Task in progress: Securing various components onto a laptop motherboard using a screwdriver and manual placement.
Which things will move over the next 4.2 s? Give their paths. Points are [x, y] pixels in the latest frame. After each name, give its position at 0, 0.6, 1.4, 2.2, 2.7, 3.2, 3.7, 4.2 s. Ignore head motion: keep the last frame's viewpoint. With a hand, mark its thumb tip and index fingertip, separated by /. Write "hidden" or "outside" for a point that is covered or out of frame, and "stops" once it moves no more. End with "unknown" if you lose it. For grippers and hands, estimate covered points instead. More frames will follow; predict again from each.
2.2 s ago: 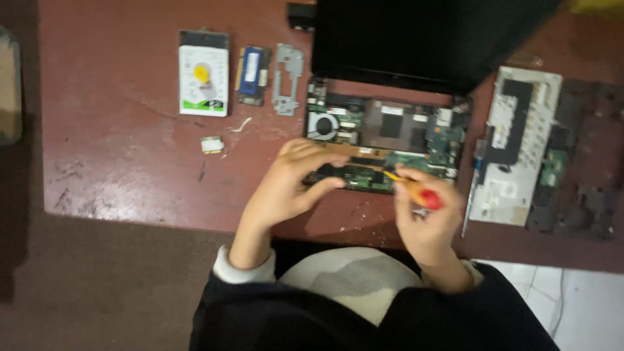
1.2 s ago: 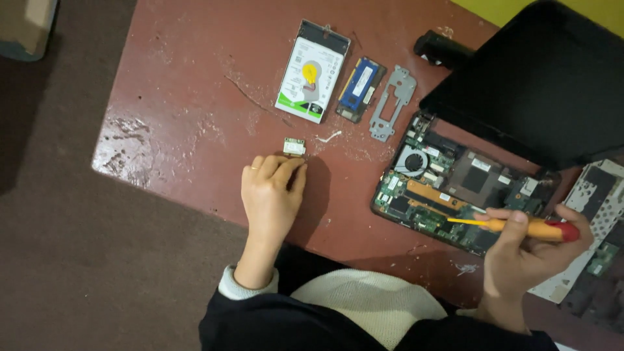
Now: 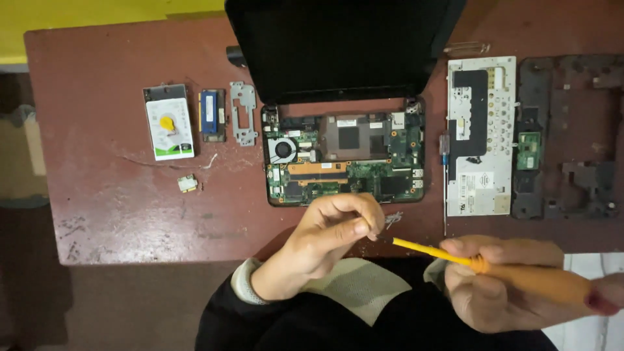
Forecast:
yellow screwdriver with red cap: [507, 273] [495, 302] [456, 287] [330, 191] [313, 193] [316, 198] [316, 190] [297, 188]
left hand: [368, 226]/[374, 228] [369, 234]/[373, 232] [348, 233]/[353, 214] [291, 196]/[289, 180] [290, 197]/[288, 180] [328, 210]/[312, 171] [318, 203]/[313, 186] [304, 187]/[320, 161]
right hand: [486, 270]/[605, 269] [471, 297]/[483, 279] [424, 291]/[435, 267] [317, 189]/[340, 186] [304, 197]/[313, 191] [300, 189]/[336, 204] [298, 202]/[341, 198] [301, 203]/[294, 189]

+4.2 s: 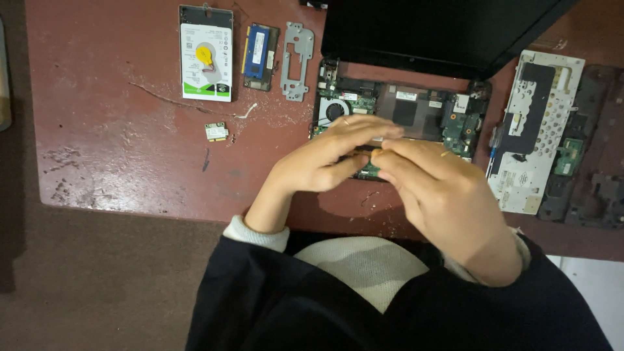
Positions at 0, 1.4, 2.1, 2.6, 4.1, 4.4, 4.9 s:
yellow screwdriver with red cap: [378, 156] [400, 138] [442, 151] [459, 160] [517, 227] [486, 240] [484, 233]
left hand: [369, 157]/[401, 131] [217, 138]/[218, 140] [238, 139]/[232, 129] [246, 131]/[244, 136] [381, 168]/[384, 169] [376, 161]/[380, 164] [362, 174]/[365, 175]
right hand: [379, 174]/[375, 157] [395, 139]/[420, 126] [436, 152]/[470, 138] [449, 162]/[485, 148] [509, 222]/[578, 242] [468, 236]/[538, 269] [475, 233]/[538, 246]

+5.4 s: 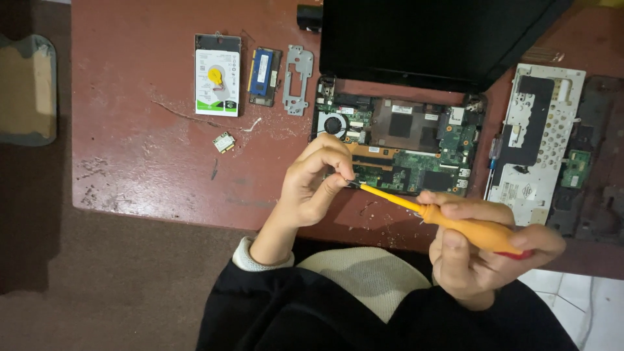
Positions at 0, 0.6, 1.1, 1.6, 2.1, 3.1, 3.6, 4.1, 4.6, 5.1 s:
yellow screwdriver with red cap: [453, 222] [432, 150] [397, 142] [372, 142] [365, 126] [380, 138] [367, 142] [374, 150] [389, 139] [402, 133]
left hand: [345, 176]/[353, 176] [339, 164]/[331, 122] [324, 154]/[320, 126] [351, 168]/[355, 118] [364, 141]/[380, 119] [373, 151]/[374, 136] [363, 137]/[382, 123] [227, 155]/[222, 152] [226, 146]/[224, 146] [224, 140]/[224, 142]
right hand: [454, 229]/[507, 236] [428, 148]/[459, 135] [379, 142]/[407, 138] [359, 151]/[392, 142] [381, 137]/[357, 135] [342, 148]/[408, 152] [366, 143]/[364, 133] [362, 157]/[370, 152] [381, 145]/[408, 134] [391, 141]/[422, 131]

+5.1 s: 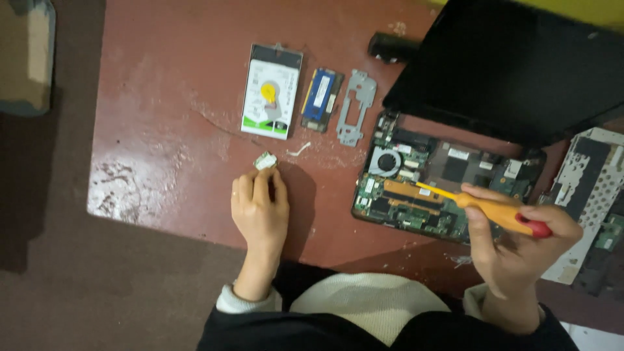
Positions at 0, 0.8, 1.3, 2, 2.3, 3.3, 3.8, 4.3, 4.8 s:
yellow screwdriver with red cap: [487, 209] [494, 199] outside outside outside [509, 252] [437, 210] [412, 204] [420, 197]
left hand: [272, 170]/[271, 171] [296, 177]/[298, 176] [565, 260]/[569, 260] outside outside [376, 202]/[374, 182] [341, 207]/[343, 200] [344, 205]/[347, 195] [423, 227]/[422, 204]
right hand: [470, 211]/[517, 216] [480, 200]/[531, 204] outside outside outside [498, 255]/[550, 270] [422, 210]/[453, 214] [420, 225]/[428, 197] [398, 212]/[457, 210]

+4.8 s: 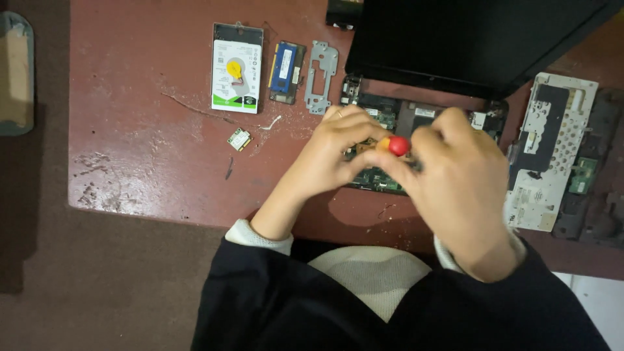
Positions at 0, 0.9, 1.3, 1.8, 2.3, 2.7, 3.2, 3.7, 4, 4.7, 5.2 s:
yellow screwdriver with red cap: [390, 145] [390, 162] [384, 150] [372, 150] [563, 172] [497, 177] stops
small white-labelled wireless card: [239, 139] [239, 139] [239, 139] [239, 139] [239, 139] [239, 139] [239, 139] [239, 137] [237, 139] [307, 159] [358, 174]
left hand: [390, 165]/[390, 147] [383, 164]/[400, 139] [386, 164]/[393, 144] [376, 170]/[394, 137] [364, 139]/[382, 119] [338, 151]/[342, 134] [231, 143]/[233, 126] [229, 141]/[226, 125] [225, 136]/[227, 133] [361, 164]/[368, 164] [359, 167]/[361, 168]
right hand: [368, 157]/[423, 148] [395, 167]/[377, 156] [361, 194]/[380, 116] [375, 164]/[374, 152] [588, 168]/outside [517, 176]/[537, 146] [380, 226]/[380, 230] [351, 212]/[359, 217] [349, 206]/[355, 213] [376, 167]/[373, 158] [370, 174]/[368, 170]

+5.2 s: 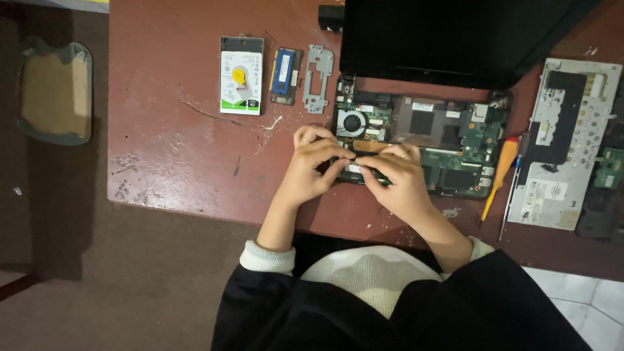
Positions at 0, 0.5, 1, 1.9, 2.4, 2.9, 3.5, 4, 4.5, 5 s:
left hand: [350, 160]/[351, 161] [351, 162]/[351, 163] [349, 161]/[352, 161] [339, 161]/[347, 161] [337, 159]/[343, 153] [256, 139]/[252, 132] [256, 132]/[249, 138] [256, 143]/[231, 135] [245, 134]/[242, 136] [368, 153]/[361, 155]
right hand: [363, 167]/[360, 163] [364, 167]/[360, 166] [364, 166]/[359, 166] [343, 185]/[354, 158] [346, 178]/[360, 164] [350, 181]/[359, 163] [351, 179]/[360, 166] [353, 174]/[360, 168] [382, 177]/[385, 172] [496, 169]/[521, 155]

